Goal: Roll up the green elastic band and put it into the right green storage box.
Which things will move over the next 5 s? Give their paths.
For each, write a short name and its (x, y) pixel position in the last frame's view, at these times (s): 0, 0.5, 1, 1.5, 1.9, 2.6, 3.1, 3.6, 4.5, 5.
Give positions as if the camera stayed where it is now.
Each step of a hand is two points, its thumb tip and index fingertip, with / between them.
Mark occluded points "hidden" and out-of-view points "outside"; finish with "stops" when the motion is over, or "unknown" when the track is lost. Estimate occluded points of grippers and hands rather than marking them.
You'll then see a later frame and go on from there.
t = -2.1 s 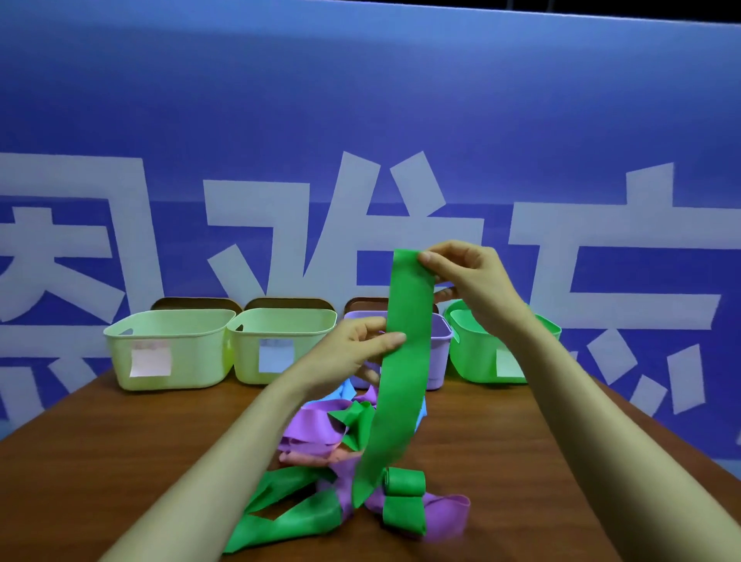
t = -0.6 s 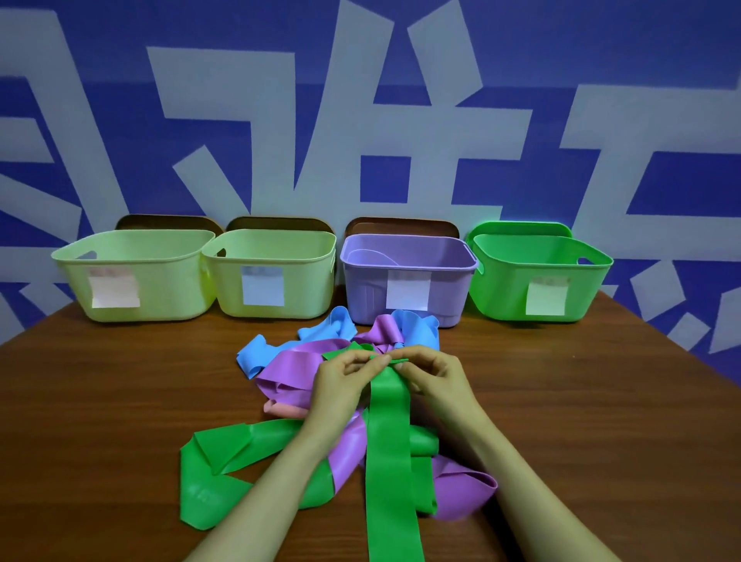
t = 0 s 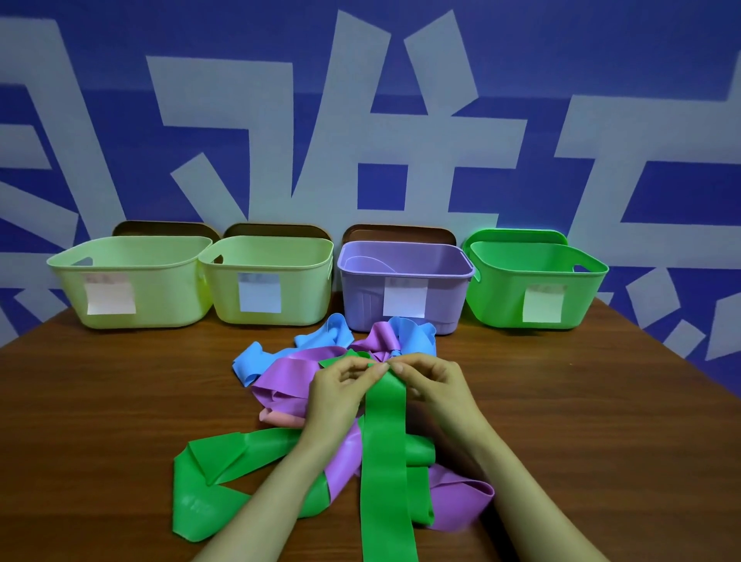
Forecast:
left hand: (384, 366)/(383, 365) (386, 370)/(380, 363) (388, 377)/(377, 365) (380, 378)/(372, 364) (385, 380)/(372, 367) (386, 379)/(379, 369) (381, 374)/(377, 368) (387, 373)/(376, 363) (386, 374)/(376, 368) (380, 385)/(371, 371)
right hand: (393, 365)/(384, 367) (391, 381)/(387, 369) (392, 373)/(388, 373) (391, 368)/(387, 373) (392, 372)/(391, 371) (389, 371)/(387, 373) (384, 377)/(387, 369) stops

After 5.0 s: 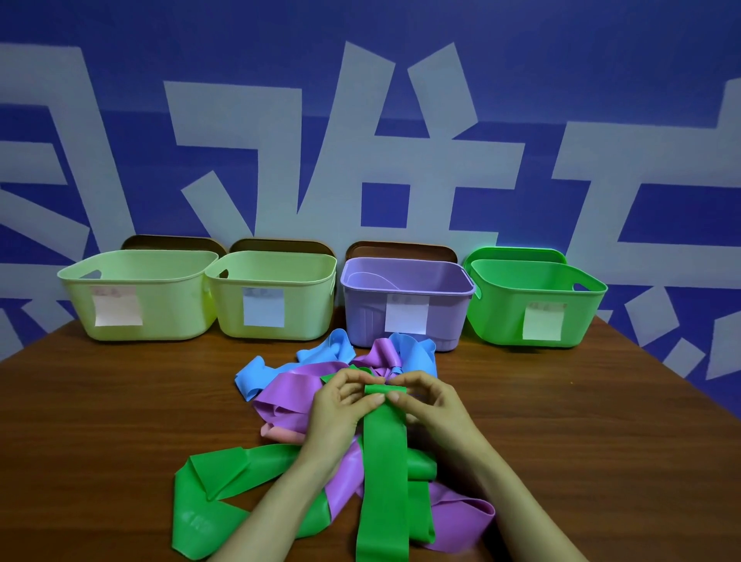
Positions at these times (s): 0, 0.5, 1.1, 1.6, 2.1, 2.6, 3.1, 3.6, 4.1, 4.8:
green elastic band: (384, 468) (386, 463) (385, 462) (386, 456) (387, 453) (390, 437) (408, 397) (411, 384) (418, 388) (404, 389)
left hand: (381, 401)/(372, 387) (384, 378)/(373, 388) (385, 369)/(387, 384) (387, 382)/(394, 374) (402, 391)/(408, 379) (401, 370)/(389, 365) (403, 344)/(415, 333) (393, 319)/(417, 315) (393, 325)/(400, 325) (403, 329)/(425, 331)
right hand: (386, 395)/(386, 387) (390, 386)/(387, 380) (389, 389)/(389, 380) (400, 374)/(398, 391) (403, 376)/(404, 374) (407, 330)/(402, 338) (420, 290)/(415, 301) (447, 267)/(436, 278) (430, 274)/(425, 287) (436, 278)/(426, 293)

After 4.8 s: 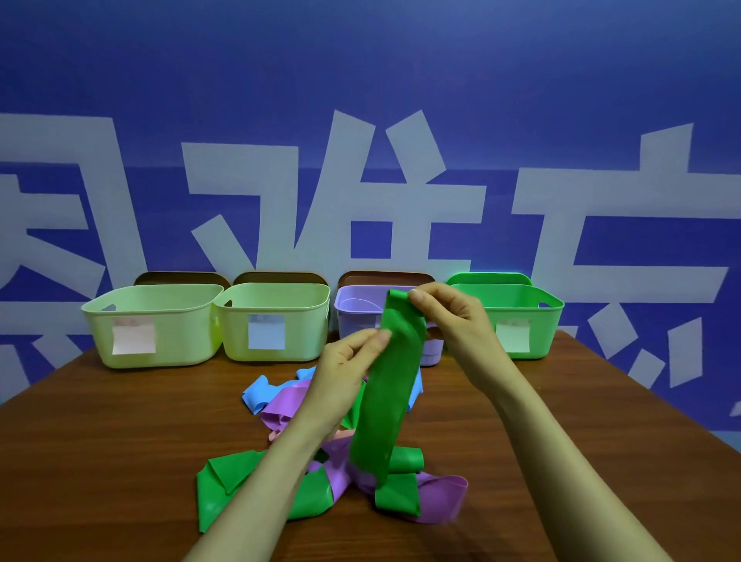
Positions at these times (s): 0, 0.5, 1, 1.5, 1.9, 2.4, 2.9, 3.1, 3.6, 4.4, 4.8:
green elastic band: (389, 380) (390, 394) (385, 397) (395, 410) (392, 417) (395, 427) (395, 428) (390, 427) (394, 427) (390, 422) (391, 419)
left hand: (387, 335)/(403, 335) (403, 356)/(389, 349) (398, 345)/(387, 348) (396, 355)/(396, 364) (385, 365)/(394, 364) (397, 396)/(385, 386) (389, 381)/(388, 386) (388, 382)/(388, 387) (391, 387)/(386, 383) (389, 387)/(384, 374) (394, 392)/(392, 383)
right hand: (409, 294)/(402, 306) (399, 325)/(398, 317) (400, 326)/(398, 319) (395, 360)/(398, 349) (396, 369)/(395, 354) (399, 387)/(400, 373) (401, 389)/(396, 380) (402, 393)/(396, 378) (399, 377)/(393, 379) (399, 389)/(397, 371) (404, 382)/(404, 374)

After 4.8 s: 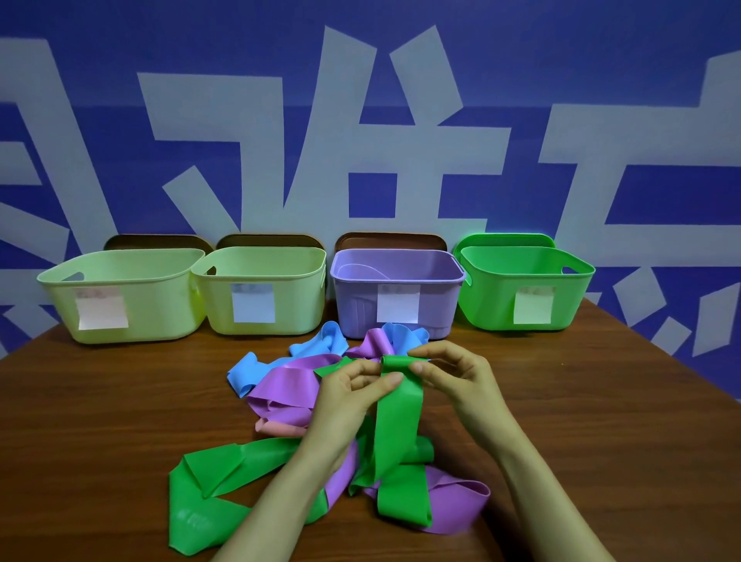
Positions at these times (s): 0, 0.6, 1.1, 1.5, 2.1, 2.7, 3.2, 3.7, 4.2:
green elastic band: (397, 411) (394, 408) (391, 403) (392, 399) (399, 396) (397, 396) (401, 397) (400, 391) (393, 377)
left hand: (400, 379)/(398, 368) (392, 367)/(397, 362) (395, 364)/(400, 359) (395, 366)/(400, 360) (405, 370)/(413, 370) (392, 370)/(406, 365) (397, 372)/(404, 364) (395, 386)/(385, 365) (392, 382)/(381, 362)
right hand: (412, 368)/(412, 358) (404, 379)/(407, 361) (407, 373)/(406, 356) (406, 362)/(404, 361) (411, 375)/(415, 360) (411, 366)/(404, 354) (406, 391)/(406, 370) (406, 370)/(405, 367) (406, 381)/(405, 362)

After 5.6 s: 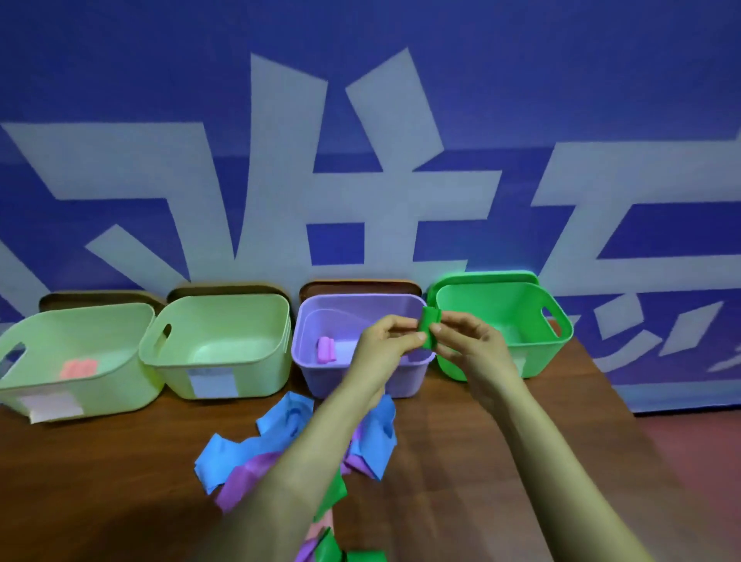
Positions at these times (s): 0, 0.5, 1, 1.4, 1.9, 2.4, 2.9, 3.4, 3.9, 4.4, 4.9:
green elastic band: (430, 327) (464, 288) (465, 323) (460, 321) (454, 317) hidden hidden hidden hidden hidden hidden
green elastic band: (366, 556) (366, 556) (366, 556) (366, 556) (366, 556) (366, 556) outside (367, 527) (369, 559) (365, 517) (346, 544)
left hand: (423, 339)/(422, 327) (455, 279)/(451, 292) (465, 292)/(460, 304) unknown
right hand: (430, 331)/(434, 321) (465, 291)/(470, 285) (458, 330)/(458, 327) unknown

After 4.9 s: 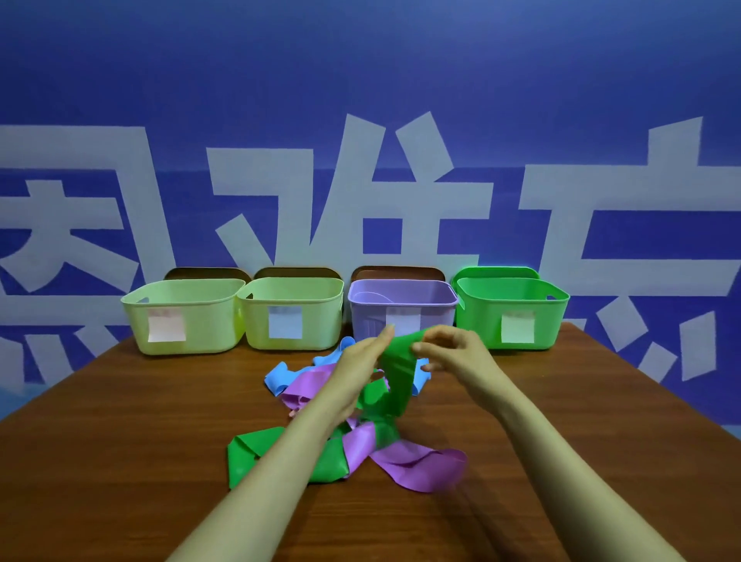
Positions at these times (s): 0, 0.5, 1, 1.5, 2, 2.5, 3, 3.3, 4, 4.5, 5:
green elastic band: (397, 371) (397, 377) (408, 365) (398, 351) (425, 367) (444, 352) (459, 344) (437, 330) (413, 346) (434, 309) (423, 317)
left hand: (394, 329)/(401, 345) (387, 355)/(405, 342) (388, 344)/(394, 350) (344, 348)/(354, 335) (349, 373)/(354, 364) (425, 368)/(407, 379) (451, 351)/(447, 351) (419, 275)/(417, 275) (428, 257)/(417, 261) (391, 378)/(398, 383) (360, 355)/(366, 352)
right hand: (413, 348)/(420, 347) (419, 341)/(416, 345) (431, 334)/(430, 338) (456, 332)/(448, 333) (489, 354)/(476, 351) (461, 294)/(442, 299) (465, 288)/(442, 293) (440, 360)/(434, 350) (437, 256)/(434, 264) (479, 230)/(470, 242) (504, 250)/(494, 257)

